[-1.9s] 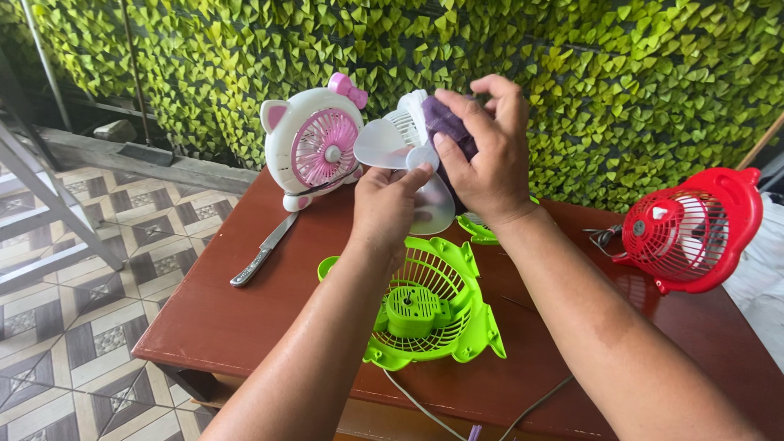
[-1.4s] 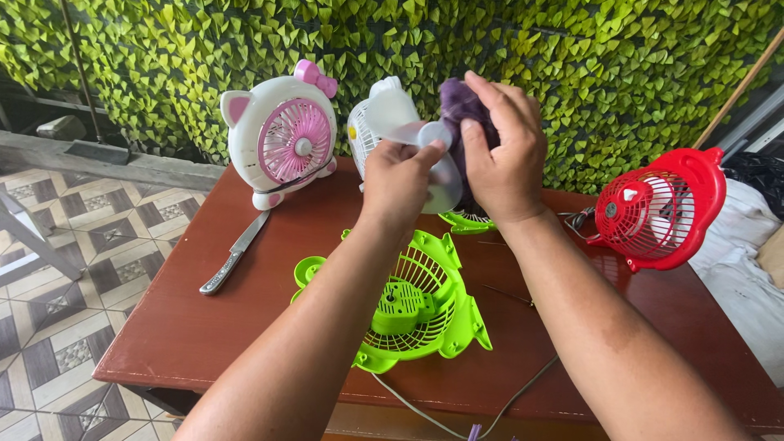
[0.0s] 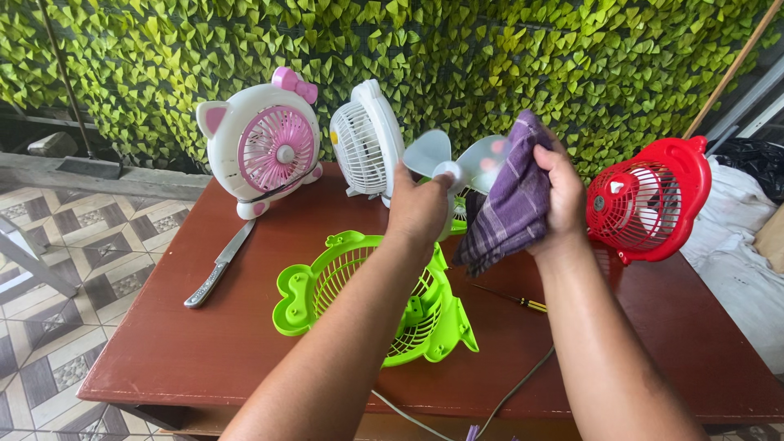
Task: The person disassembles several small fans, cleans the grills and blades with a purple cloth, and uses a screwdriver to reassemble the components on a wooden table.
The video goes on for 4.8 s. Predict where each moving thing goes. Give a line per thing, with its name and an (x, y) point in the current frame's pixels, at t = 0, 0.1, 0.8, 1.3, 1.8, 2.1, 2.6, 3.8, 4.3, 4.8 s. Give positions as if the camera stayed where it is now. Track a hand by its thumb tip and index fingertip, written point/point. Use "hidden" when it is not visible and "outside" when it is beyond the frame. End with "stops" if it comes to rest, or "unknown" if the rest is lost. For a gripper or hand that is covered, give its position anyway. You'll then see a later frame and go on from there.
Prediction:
translucent three-blade fan propeller: (448, 172) (441, 171) (459, 202) (448, 190) (446, 181) (439, 176) (422, 174) (433, 160) (452, 155) (448, 160)
purple checked cloth: (508, 200) (498, 207) (473, 158) (493, 152) (479, 162) (478, 164) (457, 171) (474, 199) (488, 208) (489, 210)
left hand: (449, 172)/(413, 159) (434, 164)/(393, 146) (463, 221)/(471, 183) (461, 171)/(476, 164) (444, 158)/(460, 150) (437, 161)/(453, 151) (416, 158)/(432, 146) (428, 137)/(443, 135) (448, 134)/(460, 128) (447, 145)/(458, 139)
right hand: (542, 149)/(523, 125) (528, 155)/(506, 129) (480, 131)/(486, 103) (511, 113)/(520, 90) (474, 143)/(474, 119) (474, 141)/(474, 118) (446, 164)/(449, 136) (466, 168)/(469, 144) (474, 177)/(480, 151) (474, 175)/(476, 153)

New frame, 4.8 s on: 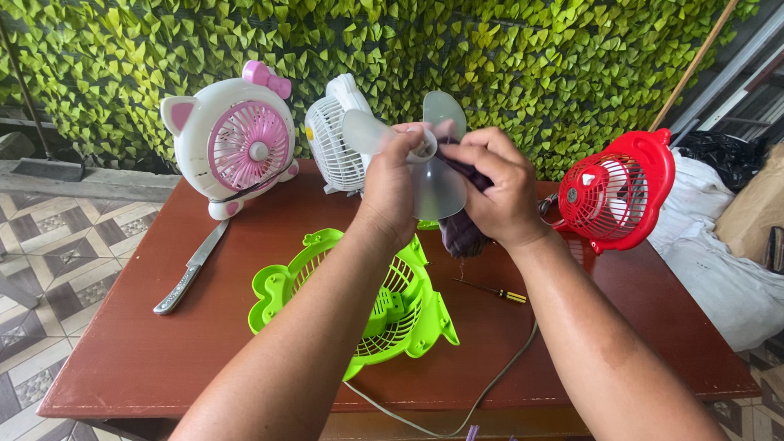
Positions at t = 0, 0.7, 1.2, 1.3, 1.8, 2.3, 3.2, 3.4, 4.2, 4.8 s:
translucent three-blade fan propeller: (423, 152) (440, 178) (436, 162) (437, 162) (449, 171) (448, 172) (416, 198) (418, 204) (433, 206) (413, 181)
purple checked cloth: (464, 202) (473, 180) (486, 182) (486, 184) (494, 218) (456, 235) (455, 262) (447, 260) (437, 242) (430, 237)
left hand: (420, 136)/(431, 130) (445, 167)/(451, 162) (446, 167)/(448, 165) (447, 165)/(444, 170) (429, 171)/(452, 190) (425, 153)/(456, 184) (405, 186)/(397, 222) (410, 193)/(399, 219) (430, 200)/(401, 197) (404, 174)/(416, 199)
right hand: (449, 167)/(450, 144) (472, 152)/(473, 127) (477, 133)/(474, 114) (485, 131)/(481, 110) (500, 144)/(473, 118) (460, 170)/(450, 160) (452, 194)/(437, 185) (447, 196)/(433, 185) (450, 202)/(444, 173) (433, 204)/(431, 182)

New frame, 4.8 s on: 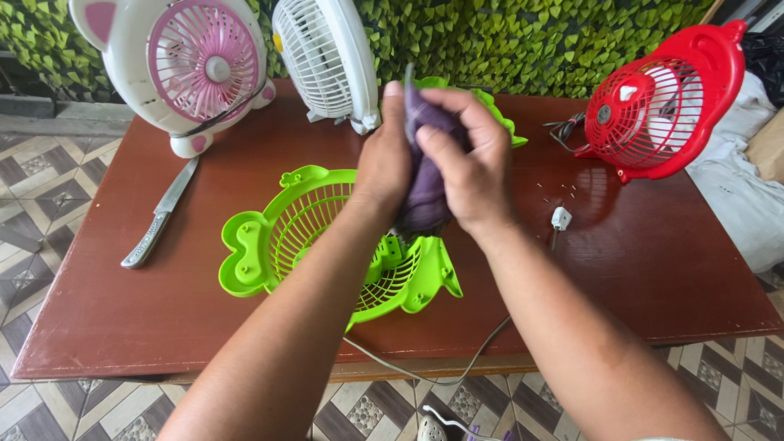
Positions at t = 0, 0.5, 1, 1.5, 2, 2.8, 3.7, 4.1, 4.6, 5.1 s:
translucent three-blade fan propeller: (408, 98) (398, 118) (433, 128) (435, 127) (418, 124) (409, 135) (392, 132) (406, 119) (431, 119) (508, 161)
purple checked cloth: (428, 169) (423, 173) (446, 163) (449, 179) (443, 191) (458, 190) (427, 149) (476, 185) (482, 150) (572, 198)
left hand: (394, 86)/(413, 123) (385, 94)/(415, 137) (416, 108)/(428, 149) (416, 102)/(433, 144) (403, 102)/(427, 143) (428, 144)/(435, 139) (389, 114)/(407, 121) (403, 100)/(418, 106) (440, 111)/(451, 118) (532, 146)/(527, 151)
right hand: (431, 125)/(429, 95) (422, 130)/(417, 106) (443, 117)/(441, 93) (452, 132)/(447, 109) (443, 147)/(438, 120) (450, 139)/(450, 115) (421, 113)/(410, 91) (449, 134)/(441, 112) (482, 108)/(482, 84) (572, 133)/(555, 127)

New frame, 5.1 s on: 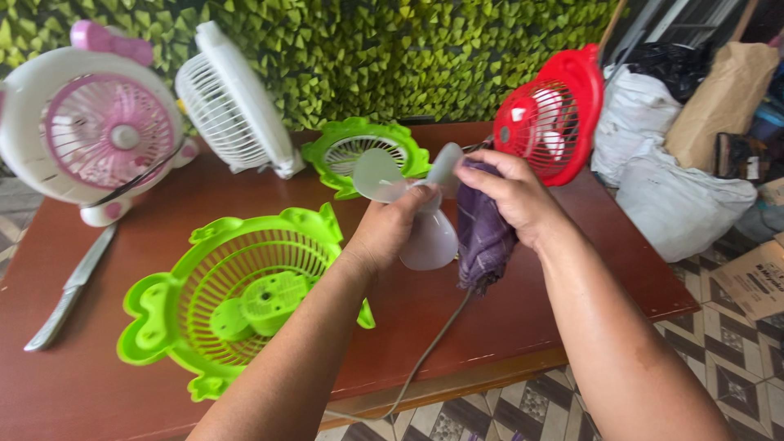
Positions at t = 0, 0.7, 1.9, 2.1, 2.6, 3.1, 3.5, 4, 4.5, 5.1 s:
translucent three-blade fan propeller: (420, 200) (542, 262) stops
purple checked cloth: (483, 227) (573, 261) (339, 271) (345, 287) (336, 289) (331, 281) (327, 276) (316, 266) (300, 273) (308, 274)
left hand: (431, 186)/(435, 188) (262, 209)/(249, 199) (285, 341)/(260, 286) (285, 339)/(260, 289) (295, 321)/(272, 270) (293, 322)/(276, 273) (295, 316)/(278, 270) (297, 315)/(282, 266) (296, 319)/(271, 273) (296, 317)/(269, 275)
right hand: (469, 169)/(459, 163) (553, 217)/(568, 209) (293, 282)/(283, 275) (315, 280)/(304, 278) (305, 281)/(290, 277) (299, 273)/(284, 267) (312, 277)/(286, 257) (317, 279)/(304, 254) (298, 283)/(297, 269) (306, 279)/(305, 277)

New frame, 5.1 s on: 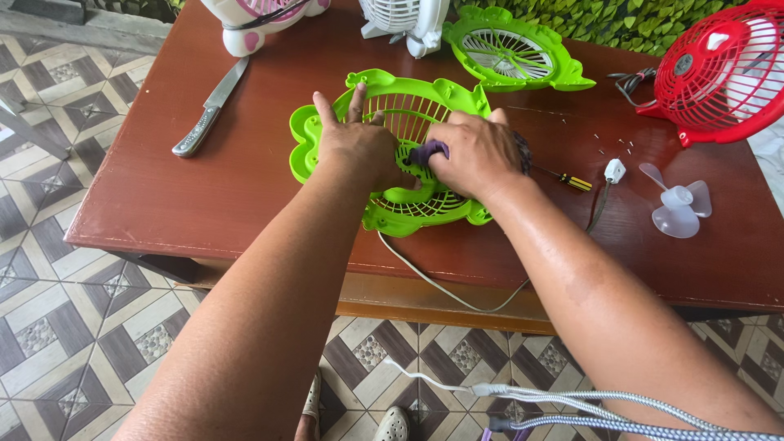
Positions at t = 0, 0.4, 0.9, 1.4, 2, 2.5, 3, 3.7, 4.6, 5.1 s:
purple checked cloth: (435, 154) (434, 151) (435, 149) (444, 172) (448, 170) (513, 136) (441, 161) (504, 161) (501, 199) (468, 144)
green rear fan housing with motor and cord: (397, 153) (396, 152) (398, 154) (401, 152) (412, 148) (430, 157) (424, 159) (445, 158) stops
left hand: (416, 192)/(389, 150) (418, 191)/(395, 144) (417, 193)/(390, 148) (422, 192)/(397, 141) (403, 166)/(372, 100) (444, 210)/(402, 176) (439, 194)/(404, 174) (455, 199)/(416, 172) (451, 198)/(425, 150) (457, 205)/(428, 147)
right hand: (434, 158)/(430, 157) (431, 154)/(429, 150) (437, 150)/(435, 154) (442, 168)/(434, 167) (446, 171)/(440, 157) (493, 109)/(479, 93) (440, 172)/(433, 151) (486, 147)/(475, 115) (489, 179)/(484, 170) (488, 160)/(477, 145)

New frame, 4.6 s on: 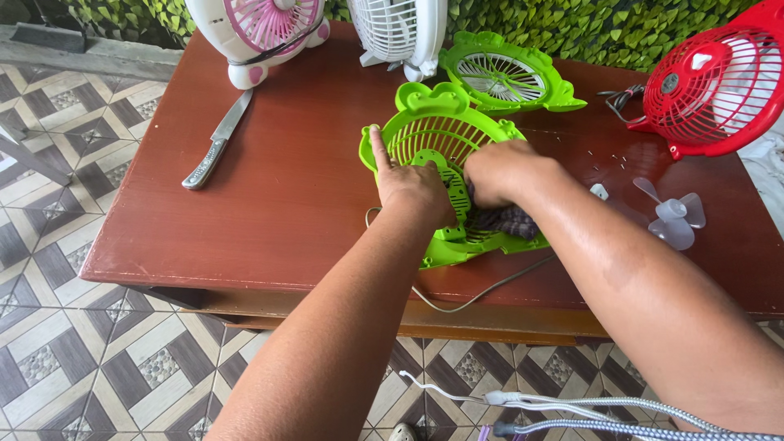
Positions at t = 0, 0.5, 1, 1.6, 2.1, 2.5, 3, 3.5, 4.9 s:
purple checked cloth: (500, 216) (464, 163) (496, 225) (524, 129) (496, 138) (570, 120) (491, 143) (469, 185) (484, 189)
left hand: (449, 218)/(422, 170) (455, 226)/(425, 167) (452, 228)/(424, 167) (453, 204)/(434, 154) (500, 100)/(500, 109) (493, 176)/(458, 113) (470, 202)/(428, 156) (442, 192)/(431, 158) (439, 186)/(441, 155)
right hand: (487, 197)/(481, 186) (485, 177)/(473, 162) (479, 203)/(479, 186) (553, 117)/(556, 67) (612, 116)/(619, 86) (558, 116)/(594, 62) (508, 134)/(486, 119) (490, 170)/(461, 153) (508, 186)/(481, 186)

